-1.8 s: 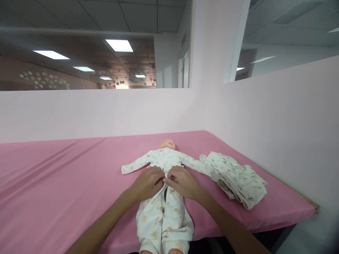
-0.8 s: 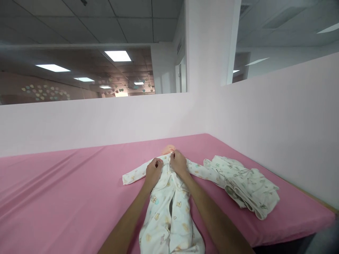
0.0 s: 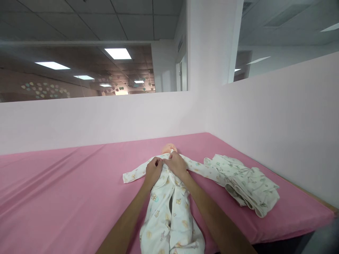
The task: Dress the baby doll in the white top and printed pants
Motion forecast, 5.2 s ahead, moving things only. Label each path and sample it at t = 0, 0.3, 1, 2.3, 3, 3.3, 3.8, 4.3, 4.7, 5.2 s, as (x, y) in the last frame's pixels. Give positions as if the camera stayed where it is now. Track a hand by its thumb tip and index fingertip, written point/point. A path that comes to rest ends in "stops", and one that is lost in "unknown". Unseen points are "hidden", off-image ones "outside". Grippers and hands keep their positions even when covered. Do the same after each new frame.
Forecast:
baby doll: (168, 179) (168, 179) (168, 179) (168, 179) (168, 179) (168, 179) (168, 179) (167, 177) (170, 176) (173, 173)
white top with yellow print: (166, 169) (166, 168) (166, 169) (167, 167) (167, 167) (172, 165) (190, 169) (187, 165) (186, 164) (149, 176)
left hand: (161, 161)/(163, 162) (160, 161)/(163, 162) (160, 162)/(163, 162) (160, 162)/(163, 163) (160, 161)/(163, 163) (173, 165)/(168, 161) (130, 160)/(132, 158) (150, 160)/(145, 161) (143, 163)/(144, 164) (133, 168)/(135, 168)
right hand: (167, 158)/(171, 157) (173, 161)/(172, 160) (169, 156)/(171, 157) (174, 170)/(174, 172) (173, 164)/(175, 166) (181, 158)/(181, 160) (219, 164)/(221, 168) (153, 161)/(151, 159) (154, 168)/(150, 160) (156, 159)/(155, 155)

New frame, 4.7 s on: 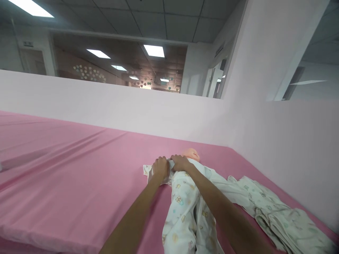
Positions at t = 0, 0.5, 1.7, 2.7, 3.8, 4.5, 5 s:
white top with yellow print: (209, 178) (165, 178) (228, 194) (240, 197) (249, 205) (241, 203) (273, 210)
left hand: (165, 162)/(164, 163) (154, 163)/(155, 164) (146, 152)/(149, 154) (200, 171)/(199, 168) (219, 187)/(221, 180) (216, 182)/(216, 173) (182, 166)/(179, 164)
right hand: (174, 170)/(171, 161) (179, 163)/(178, 158) (246, 193)/(245, 196) (252, 183)/(252, 185) (243, 192)/(242, 192) (238, 192)/(238, 193) (214, 180)/(210, 184)

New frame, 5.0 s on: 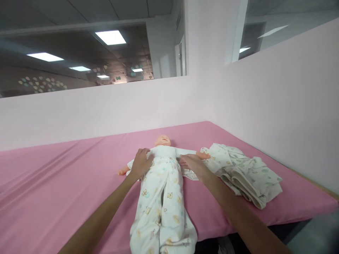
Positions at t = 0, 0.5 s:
right hand: (181, 155)/(179, 160) (178, 149)/(168, 157)

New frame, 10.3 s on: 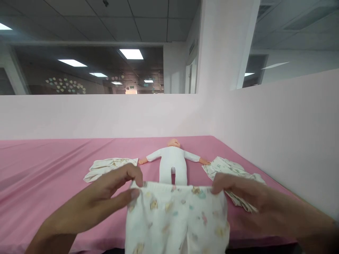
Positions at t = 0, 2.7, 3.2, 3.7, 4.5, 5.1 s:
white pants with yellow print: (177, 220) hidden hidden (65, 210) stops
white top with green print: (230, 169) (230, 169) (233, 183) (227, 146) (165, 179) (182, 168)
right hand: (230, 216)/(213, 195) (235, 196)/(235, 192) (224, 168)/(225, 166) (236, 128)/(236, 130) (171, 172)/(170, 154) (198, 142)/(197, 146)

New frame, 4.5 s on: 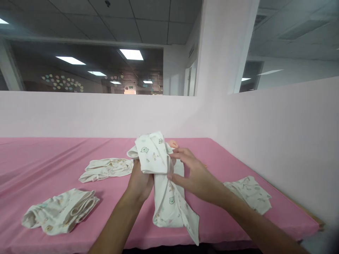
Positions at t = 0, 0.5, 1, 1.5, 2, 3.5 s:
white top with green print: (164, 179) (181, 169) (177, 172) (176, 185) (190, 172) (143, 205)
left hand: (160, 150)/(161, 147) (153, 165)/(161, 164) unknown
right hand: (170, 173)/(168, 155) (196, 144)/(195, 148) (193, 151)/(198, 160) (179, 170)/(168, 148) (210, 129)/(201, 127) (174, 200)/(176, 208)

